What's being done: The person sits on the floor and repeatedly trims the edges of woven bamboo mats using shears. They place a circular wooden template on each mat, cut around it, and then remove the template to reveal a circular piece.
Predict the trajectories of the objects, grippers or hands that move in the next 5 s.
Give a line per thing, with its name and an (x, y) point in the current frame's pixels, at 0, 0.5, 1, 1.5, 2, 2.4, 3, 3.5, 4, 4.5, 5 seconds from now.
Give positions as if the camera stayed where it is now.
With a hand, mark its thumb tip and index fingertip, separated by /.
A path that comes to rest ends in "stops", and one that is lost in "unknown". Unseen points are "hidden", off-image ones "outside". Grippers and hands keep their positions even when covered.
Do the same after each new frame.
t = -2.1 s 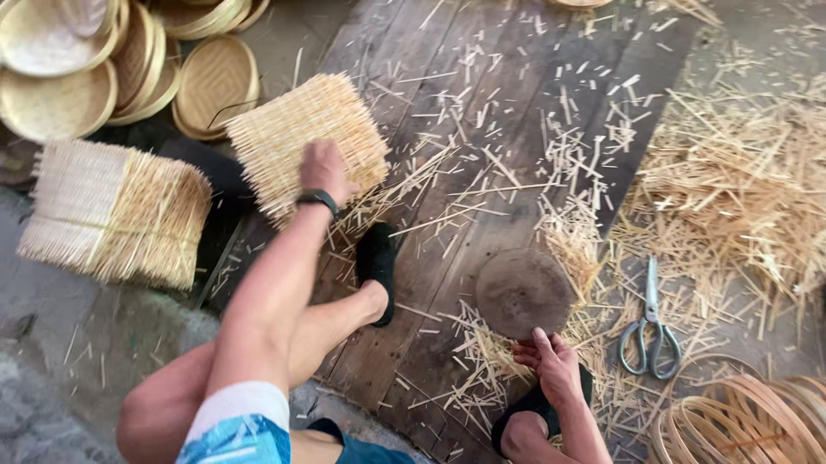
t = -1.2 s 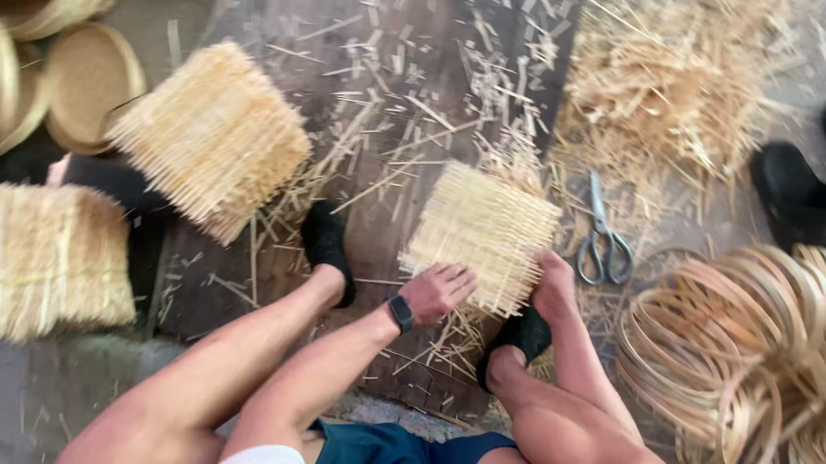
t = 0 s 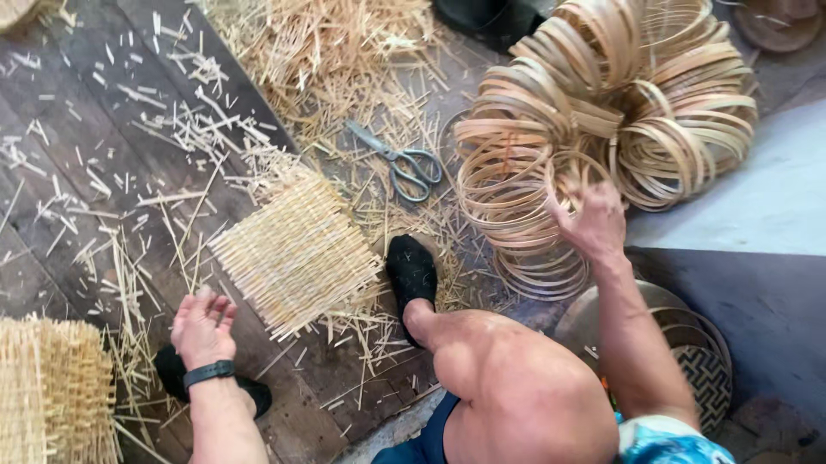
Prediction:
woven bamboo mat: (297, 255) (297, 255) (297, 255) (297, 255) (297, 255) (297, 255) (297, 255) (297, 255) (297, 255) (297, 255) (310, 215)
thin bamboo hoop: (578, 193) (494, 229) (311, 307) (315, 341) (157, 212) (249, 249) (262, 228) (301, 236) (304, 231) (315, 233) (322, 232)
left hand: (208, 292)/(195, 292) (312, 249)/(308, 231) (189, 285)/(206, 273) (79, 262)/(180, 313) (56, 284)/(87, 283) (142, 240)/(167, 264) (197, 249)/(196, 247) (261, 254)/(254, 255) (266, 250)/(259, 252) (274, 254)/(269, 255) (275, 210)/(268, 200)
right hand: (553, 206)/(565, 197) (401, 210)/(399, 199) (192, 302)/(165, 281) (187, 311)/(175, 310) (252, 140)/(240, 181) (267, 151)/(296, 189) (305, 194)/(306, 182) (332, 203)/(334, 193) (338, 200)/(340, 189) (349, 204)/(353, 195) (330, 272)/(304, 231)

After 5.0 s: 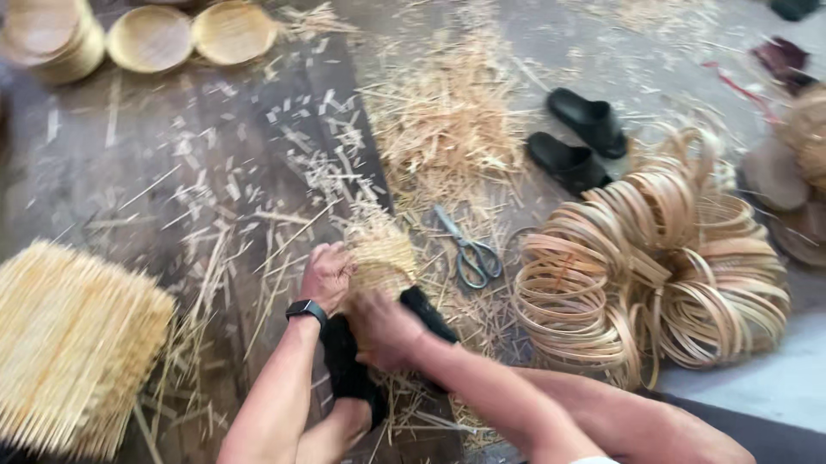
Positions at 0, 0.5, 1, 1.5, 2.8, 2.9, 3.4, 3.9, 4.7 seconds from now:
round wooden template: hidden hidden hidden (362, 303) (349, 310) (347, 311) (353, 315) stops
woven bamboo mat: (381, 281) (379, 275) (373, 299) (361, 279) (348, 308) (347, 310) (354, 315) stops
thin bamboo hoop: (381, 299) (378, 287) (375, 299) (360, 292) (348, 310) (346, 311) (353, 316) stops
metal shears: (467, 251) (467, 251) (467, 251) (467, 251) (410, 292) (413, 291) (425, 291) (420, 291) (415, 289)
left hand: (349, 268)/(346, 258) (358, 252)/(358, 251) (354, 252)/(352, 258) (352, 287)/(339, 269) (379, 323)/(328, 291) (375, 326)/(329, 291) (364, 345)/(350, 292) (378, 332)/(338, 291) (380, 332)/(346, 292)
right hand: (375, 337)/(367, 293) (364, 336)/(351, 303) (371, 248)/(372, 253) (469, 244)/(466, 241) (420, 304)/(435, 287) (427, 298)/(439, 287) (432, 294)/(444, 285) (428, 296)/(440, 281) (422, 295)/(432, 275)

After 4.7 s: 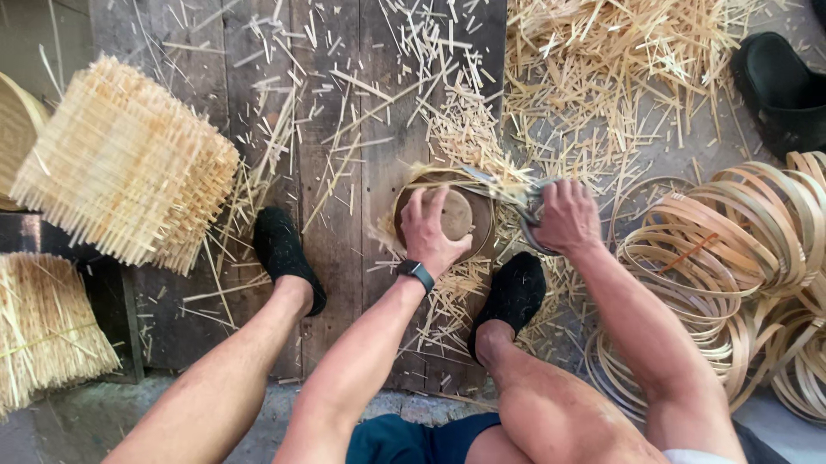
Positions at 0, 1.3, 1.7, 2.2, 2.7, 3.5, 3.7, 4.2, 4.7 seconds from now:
round wooden template: (444, 217) (439, 213) (439, 213) (447, 217) (446, 216) (451, 215) (450, 219) (455, 230) (449, 230)
thin bamboo hoop: (444, 217) (439, 213) (440, 213) (448, 217) (449, 216) (455, 215) (453, 219) (461, 227) (451, 229)
metal shears: (523, 201) (518, 200) (519, 202) (525, 204) (519, 199) (596, 255) (620, 168) (587, 180) (587, 180)
left hand: (467, 240)/(445, 183) (470, 239)/(441, 184) (474, 238)/(455, 184) (456, 261)/(476, 206) (457, 261)/(475, 207) (457, 194)/(436, 160) (458, 193)/(438, 159) (476, 182)/(470, 178) (408, 210)/(402, 210)
right hand: (529, 212)/(551, 193) (526, 218)/(548, 197) (528, 214)/(548, 198) (531, 210)/(550, 192) (530, 217)/(549, 197) (583, 261)/(599, 258) (588, 185)/(600, 192) (500, 222)/(500, 226) (495, 237)/(496, 236)

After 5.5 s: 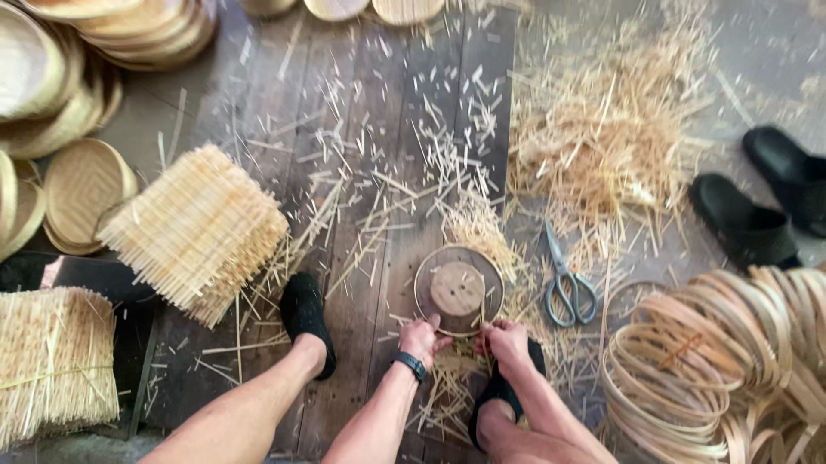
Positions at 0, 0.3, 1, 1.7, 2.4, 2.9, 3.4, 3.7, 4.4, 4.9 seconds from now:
round wooden template: (458, 290) (441, 280) (466, 306) (584, 349) outside outside outside outside outside outside
woven bamboo mat: hidden hidden (440, 282) (385, 60) (376, 41) stops
thin bamboo hoop: (458, 290) (441, 271) (440, 282) (385, 60) (376, 41) stops
left hand: (436, 315)/(440, 318) (409, 285)/(403, 294) (402, 264)/(418, 278) (418, 246)/(414, 219) outside outside outside outside (193, 456)/(190, 411) (199, 398)/(191, 369)
right hand: (481, 324)/(480, 329) (529, 289)/(565, 278) (478, 312)/(489, 286) (596, 347)/(593, 324) outside/(737, 458) outside outside outside outside/(735, 434) (717, 441)/(702, 393)

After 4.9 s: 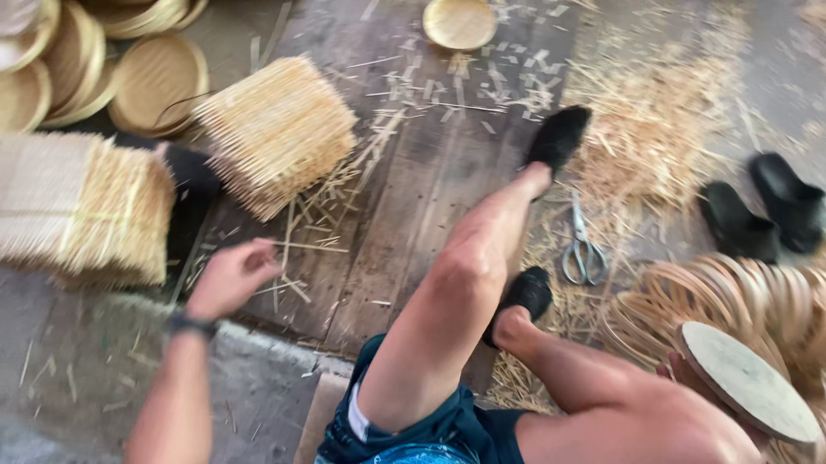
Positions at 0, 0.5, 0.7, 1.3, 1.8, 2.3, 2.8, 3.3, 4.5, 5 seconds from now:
round wooden template: (746, 384) (515, 237) (485, 236) (495, 240) hidden hidden hidden hidden hidden hidden
woven bamboo mat: hidden (276, 139) (273, 140) (451, 164) (483, 267) (469, 262) (466, 253) (491, 249) stops
thin bamboo hoop: hidden hidden hidden hidden hidden hidden hidden hidden (578, 273) (561, 249)
left hand: (279, 270)/(270, 249) (314, 185)/(292, 158) (315, 179)/(302, 160) (447, 221)/(448, 220) (449, 256)/(436, 248) (435, 255)/(428, 253) (430, 242)/(414, 234) (444, 210)/(425, 195) (538, 217)/(523, 236) (513, 201)/(503, 225)
right hand: (705, 357)/(697, 326) (546, 258)/(533, 249) (512, 259)/(504, 251) (557, 267)/(536, 273) (522, 274)/(527, 269) (508, 266)/(518, 266) (747, 339)/(743, 338) (715, 367)/(726, 361) (646, 241)/(652, 271) (638, 233)/(632, 260)

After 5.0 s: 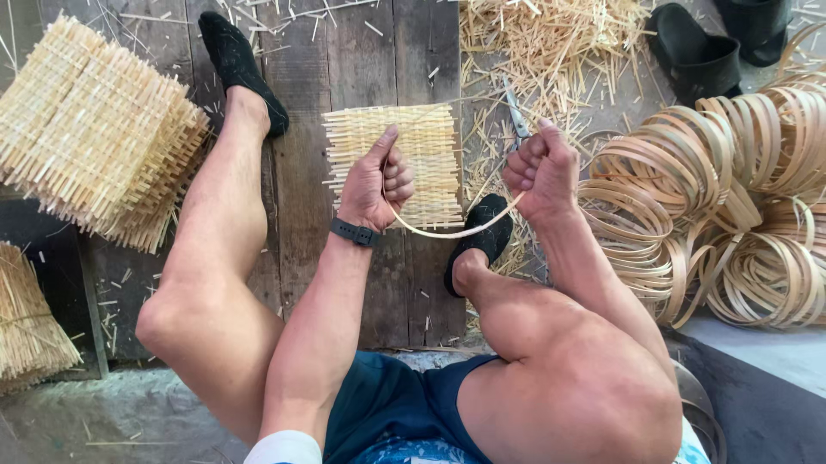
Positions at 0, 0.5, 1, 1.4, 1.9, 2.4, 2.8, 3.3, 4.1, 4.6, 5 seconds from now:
woven bamboo mat: (394, 168) (394, 168) (394, 168) (394, 168) (394, 168) (394, 168) (394, 168) (394, 168) (406, 164) (409, 169) (401, 187)
thin bamboo hoop: (458, 168) (388, 118) (388, 161) (388, 149) (403, 178) (404, 178) (404, 180) (403, 177) (407, 172) (405, 179) (401, 189)
left hand: (384, 126)/(383, 160) (333, 128)/(343, 120) (299, 132)/(310, 154) (311, 135)/(322, 151) (356, 183)/(350, 177) (359, 185)/(352, 182) (360, 188)/(351, 185) (358, 183)/(351, 183) (397, 131)/(398, 128) (397, 131)/(400, 133) (394, 133)/(389, 144)
right hand: (540, 117)/(539, 154) (444, 129)/(436, 126) (452, 98)/(463, 135) (447, 135)/(450, 138) (448, 171)/(454, 159) (450, 167)/(455, 158) (448, 168)/(455, 161) (447, 165)/(452, 159) (386, 234)/(378, 186) (399, 188)/(385, 157) (411, 136)/(414, 144)

